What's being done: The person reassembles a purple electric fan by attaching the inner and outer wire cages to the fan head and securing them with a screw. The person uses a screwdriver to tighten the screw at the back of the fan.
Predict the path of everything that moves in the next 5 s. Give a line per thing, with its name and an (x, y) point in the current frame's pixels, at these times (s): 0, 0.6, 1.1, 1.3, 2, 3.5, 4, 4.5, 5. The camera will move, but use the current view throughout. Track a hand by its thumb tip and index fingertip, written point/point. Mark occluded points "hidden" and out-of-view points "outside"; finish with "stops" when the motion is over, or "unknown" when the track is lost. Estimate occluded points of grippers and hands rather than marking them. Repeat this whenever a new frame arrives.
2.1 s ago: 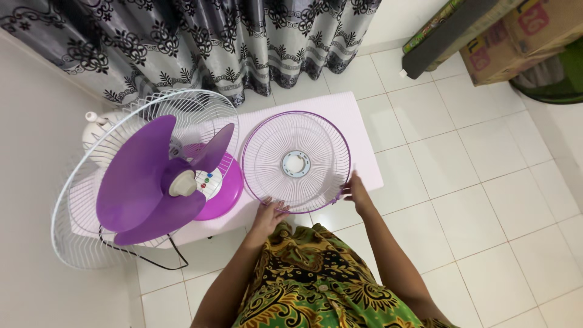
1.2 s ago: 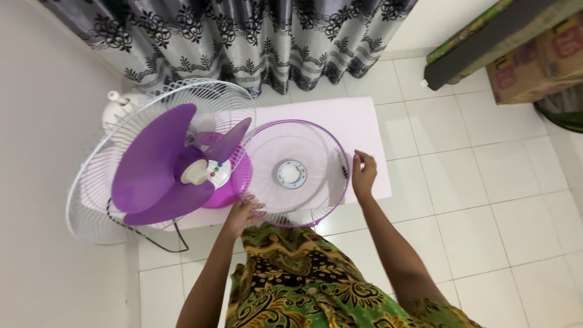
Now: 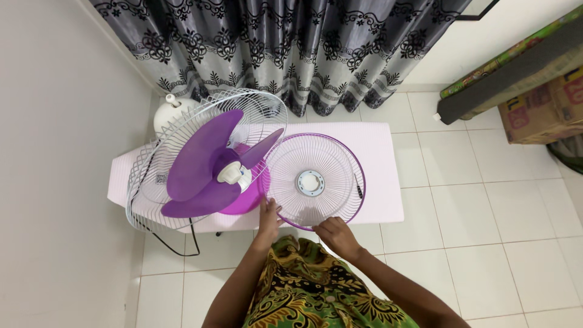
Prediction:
purple plastic rim ring: (312, 181) (321, 165) (352, 154) (360, 163) (318, 191) (218, 161) (214, 160) stops
left hand: (273, 200)/(266, 195) (281, 183)/(270, 172) (297, 160)/(290, 143) (290, 155)/(276, 145) (240, 217)/(233, 201) (139, 209)/(109, 202) (128, 205)/(103, 195) (130, 210)/(109, 195) (126, 208)/(108, 192)
right hand: (321, 234)/(315, 229) (336, 211)/(329, 206) (379, 187)/(386, 186) (401, 178)/(413, 184) (409, 154)/(417, 144) (284, 104)/(280, 86) (283, 103)/(278, 86) stops

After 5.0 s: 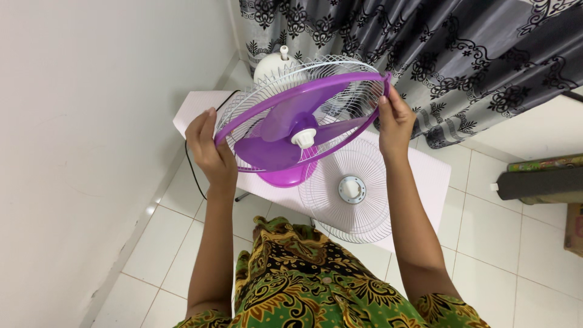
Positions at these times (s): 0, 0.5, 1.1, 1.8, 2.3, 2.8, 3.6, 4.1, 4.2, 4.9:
purple plastic rim ring: (302, 121) (298, 120) (299, 127) (295, 133) (295, 132) (307, 127) (324, 120) (318, 125) stops
purple table fan with rear cage: (301, 128) (301, 128) (301, 128) (301, 128) (301, 128) (301, 128) (317, 129) (311, 131) (309, 131) (306, 134)
left hand: (218, 131)/(213, 111) (215, 129)/(215, 109) (241, 113)/(240, 102) (250, 119)/(239, 103) (268, 195)/(256, 184) (296, 184)/(296, 175) (298, 164)/(301, 161) (293, 167)/(296, 167) stops
right hand: (381, 97)/(384, 81) (378, 98)/(381, 83) (362, 86)/(374, 57) (359, 80)/(361, 65) (366, 76)/(365, 67) (375, 75)/(380, 63) (382, 81)/(408, 52) (349, 147)/(347, 137) (347, 146)/(344, 138) (344, 144)/(342, 138)

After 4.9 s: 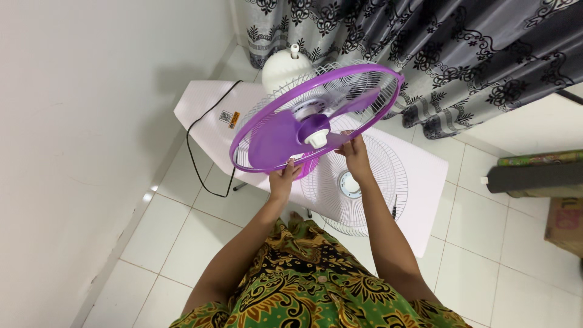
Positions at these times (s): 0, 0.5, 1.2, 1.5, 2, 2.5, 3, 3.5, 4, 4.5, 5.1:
left hand: (291, 161)/(296, 160) (293, 161)/(297, 157) (273, 170)/(274, 168) (259, 169)/(255, 164) (243, 165)/(239, 159) (233, 138)/(228, 123) (241, 127)/(242, 110) (242, 127)/(235, 111) (229, 132)/(228, 120) (220, 142)/(216, 134) (227, 152)/(206, 142)
right hand: (346, 139)/(343, 133) (346, 135)/(342, 129) (367, 125)/(364, 117) (371, 121)/(370, 118) (380, 120)/(379, 120) (396, 94)/(400, 91) (392, 91)/(402, 80) (391, 93)/(403, 78) (393, 95)/(400, 80) (384, 86)/(391, 68) (377, 85)/(388, 61)

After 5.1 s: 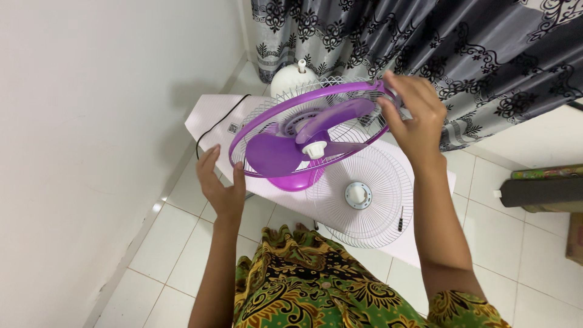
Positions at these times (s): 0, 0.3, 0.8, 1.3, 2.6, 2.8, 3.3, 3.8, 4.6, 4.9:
white front wire fan cage: (358, 195) (358, 195) (358, 195) (361, 194) (364, 158) (349, 148) (362, 121) (341, 136) (327, 141) (324, 139)
left hand: (238, 162)/(219, 152) (313, 183)/(317, 182) (313, 222)/(335, 213) (319, 215)/(330, 217) (265, 175)/(257, 155) (250, 162)/(243, 147) (272, 183)/(260, 167) (256, 192)/(243, 165) (249, 183)/(223, 157) (250, 180)/(223, 155)
right hand: (379, 96)/(388, 73) (410, 118)/(414, 104) (358, 233)/(355, 204) (370, 242)/(356, 231) (423, 199)/(428, 159) (412, 186)/(408, 160) (404, 179)/(389, 154) (393, 161)/(408, 130) (372, 159)/(386, 135) (370, 159)/(381, 136)

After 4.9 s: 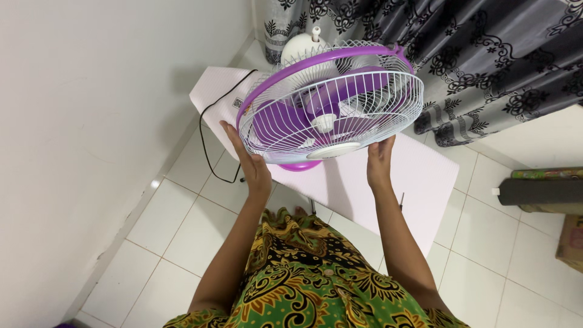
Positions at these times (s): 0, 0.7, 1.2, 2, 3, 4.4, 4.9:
purple plastic rim ring: (325, 100) (325, 100) (325, 100) (325, 100) (325, 100) (325, 111) (325, 114)
white front wire fan cage: (332, 118) (329, 113) (331, 115) (330, 115) (329, 113) (321, 122) (320, 124)
left hand: (254, 154)/(227, 126) (254, 152)/(228, 125) (254, 151)/(230, 124) (257, 149)/(230, 123) (253, 147)/(231, 121) (245, 139)/(227, 111) (253, 140)/(231, 109)
right hand: (375, 143)/(387, 121) (372, 140)/(381, 122) (374, 141)/(383, 121) (375, 140)/(386, 121) (385, 139)/(397, 117) (378, 154)/(406, 122) (386, 154)/(402, 127)

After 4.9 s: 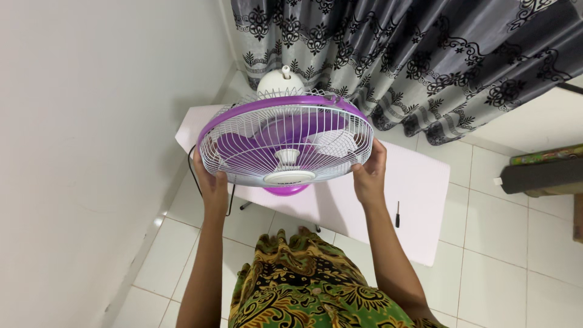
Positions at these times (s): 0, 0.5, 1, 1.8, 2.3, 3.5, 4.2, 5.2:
purple plastic rim ring: (285, 137) (286, 134) (286, 134) (286, 134) (286, 134) (294, 126) (298, 127) (300, 128)
white front wire fan cage: (286, 145) (287, 145) (288, 156) (283, 154) (287, 144) (294, 133) stops
left hand: (223, 169)/(201, 143) (217, 167)/(193, 144) (208, 167)/(186, 141) (210, 180)/(180, 157) (217, 174)/(184, 153) (231, 173)/(214, 162) (229, 182)/(236, 161) (245, 178)/(265, 164)
right hand: (353, 165)/(367, 136) (360, 156)/(377, 134) (352, 176)/(384, 149) (356, 163)/(370, 137) (367, 150)/(374, 124) (368, 139)/(376, 121) stops

